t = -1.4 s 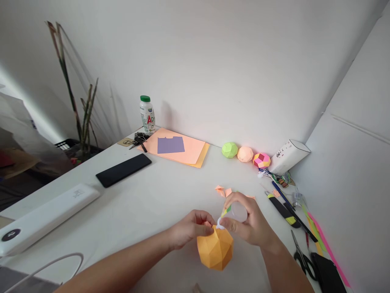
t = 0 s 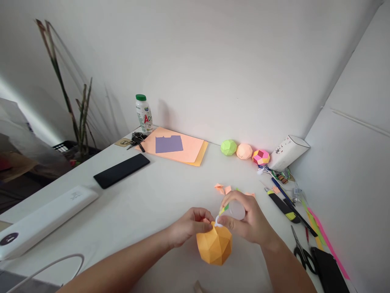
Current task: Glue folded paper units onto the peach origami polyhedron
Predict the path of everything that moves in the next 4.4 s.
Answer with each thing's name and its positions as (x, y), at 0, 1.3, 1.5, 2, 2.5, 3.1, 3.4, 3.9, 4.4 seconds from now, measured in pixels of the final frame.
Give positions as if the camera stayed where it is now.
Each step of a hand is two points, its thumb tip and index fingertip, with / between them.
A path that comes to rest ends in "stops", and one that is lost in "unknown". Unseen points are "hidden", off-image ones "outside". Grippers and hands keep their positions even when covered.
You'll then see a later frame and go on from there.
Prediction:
orange and peach paper polyhedron: (214, 244) (214, 244) (215, 240) (216, 236) stops
small clear glue bottle: (232, 211) (232, 209) (232, 206) (233, 203) (232, 206) (233, 206) (233, 206) (232, 202) (229, 197)
right hand: (217, 222)/(225, 212) (218, 220)/(224, 209) (218, 217)/(224, 205) (222, 209)/(227, 200) (218, 215)/(223, 205) (220, 213)/(225, 205) (220, 213)/(225, 206) (221, 207)/(227, 201) (224, 188)/(228, 193)

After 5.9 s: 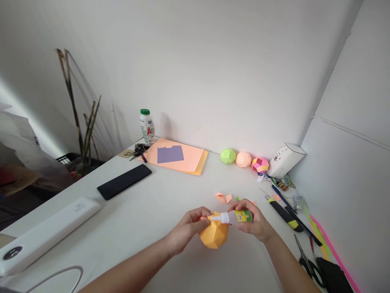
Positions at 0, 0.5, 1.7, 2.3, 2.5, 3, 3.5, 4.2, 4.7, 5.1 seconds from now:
orange and peach paper polyhedron: (214, 231) (216, 232) (214, 223) (215, 228) (215, 229) (213, 230) (214, 229) (214, 230) (215, 232) (216, 234)
small clear glue bottle: (235, 216) (241, 207) (238, 210) (236, 214) (235, 214) (234, 212) (234, 214) (235, 214) (236, 213) (243, 200)
left hand: (213, 220)/(210, 224) (214, 221)/(214, 226) (212, 226)/(204, 230) (215, 218)/(210, 228) (214, 217)/(210, 227) (213, 216)/(211, 224) (212, 215)/(210, 223) (212, 216)/(208, 225) (212, 218)/(210, 227) (212, 222)/(209, 231)
right hand: (239, 227)/(239, 213) (251, 203)/(241, 200) (245, 201)/(238, 205) (240, 204)/(237, 208) (239, 205)/(237, 208) (238, 206)/(236, 206) (237, 208)/(235, 208) (237, 211)/(236, 208) (239, 210)/(238, 206) (244, 197)/(248, 198)

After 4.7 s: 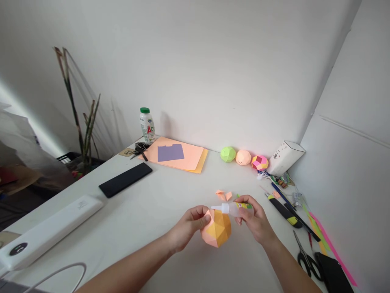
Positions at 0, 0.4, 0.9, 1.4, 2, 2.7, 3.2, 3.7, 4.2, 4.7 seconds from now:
orange and peach paper polyhedron: (216, 228) (217, 230) (217, 236) (219, 253) (222, 252) (224, 248) (223, 250) stops
small clear glue bottle: (236, 209) (243, 196) (260, 199) (265, 201) stops
left hand: (213, 214)/(210, 223) (213, 218)/(209, 226) (214, 223)/(209, 231) (212, 240)/(211, 247) (213, 240)/(210, 241) (213, 248)/(221, 227) (216, 249)/(222, 222) (217, 251)/(222, 223) (216, 249)/(222, 223) (215, 248)/(222, 224)
right hand: (239, 206)/(238, 203) (244, 194)/(248, 195) (261, 203)/(265, 204) (226, 253)/(216, 226) (227, 241)/(227, 234) (228, 240)/(224, 230) (226, 238)/(222, 233) (224, 239)/(222, 238) (224, 238)/(222, 239) (224, 242)/(222, 241)

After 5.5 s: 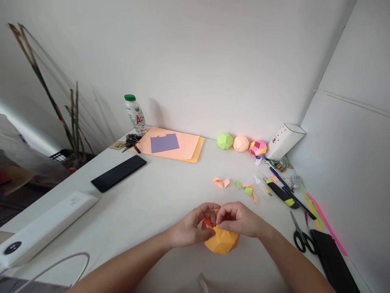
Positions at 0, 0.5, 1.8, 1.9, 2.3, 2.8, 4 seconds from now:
left hand: (214, 235)/(221, 212) (214, 236)/(220, 209) (214, 225)/(213, 228) (215, 226)/(213, 229) (212, 229)/(209, 231) (216, 234)/(212, 241) (211, 230)/(210, 236)
right hand: (219, 226)/(218, 225) (217, 228)/(216, 227) (220, 225)/(219, 222) (220, 223)/(218, 221) (221, 243)/(217, 225) (224, 238)/(224, 232) (222, 239)/(223, 235)

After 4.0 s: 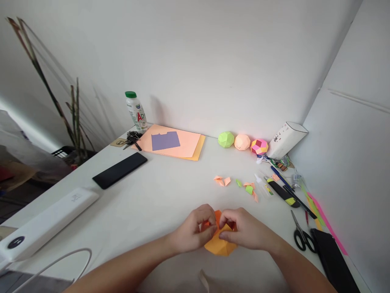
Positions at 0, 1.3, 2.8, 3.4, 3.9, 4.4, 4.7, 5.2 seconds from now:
left hand: (211, 228)/(211, 233) (216, 226)/(213, 233) (216, 225)/(215, 232) (218, 225)/(217, 233) (217, 221)/(216, 233) (219, 219)/(212, 234) (219, 229)/(211, 232) (215, 209)/(216, 227)
right hand: (223, 237)/(224, 233) (224, 232)/(224, 237) (225, 230)/(222, 238) (225, 231)/(221, 238) (220, 226)/(219, 229) (219, 225)/(219, 221) (218, 213)/(216, 216) (219, 223)/(216, 217)

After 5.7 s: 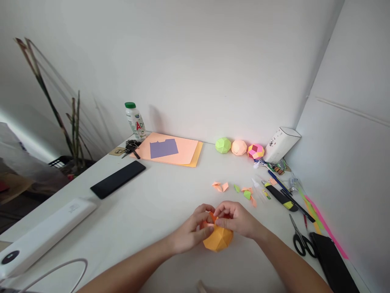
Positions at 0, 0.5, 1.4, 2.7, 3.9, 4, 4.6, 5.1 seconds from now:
orange and peach paper polyhedron: (217, 234) (215, 240) (217, 241) (213, 217) (211, 214) (212, 215) (213, 216) (212, 221)
left hand: (215, 227)/(213, 233) (215, 230)/(211, 237) (215, 229)/(211, 236) (206, 202)/(214, 199) (208, 210)/(198, 193) (210, 214)/(199, 191) (212, 221)/(209, 225) (212, 215)/(205, 224)
right hand: (215, 221)/(215, 218) (214, 224)/(214, 221) (214, 225)/(216, 221) (214, 223)/(215, 220) (223, 216)/(226, 224) (221, 215)/(225, 224) (218, 216)/(215, 216) (240, 188)/(239, 187)

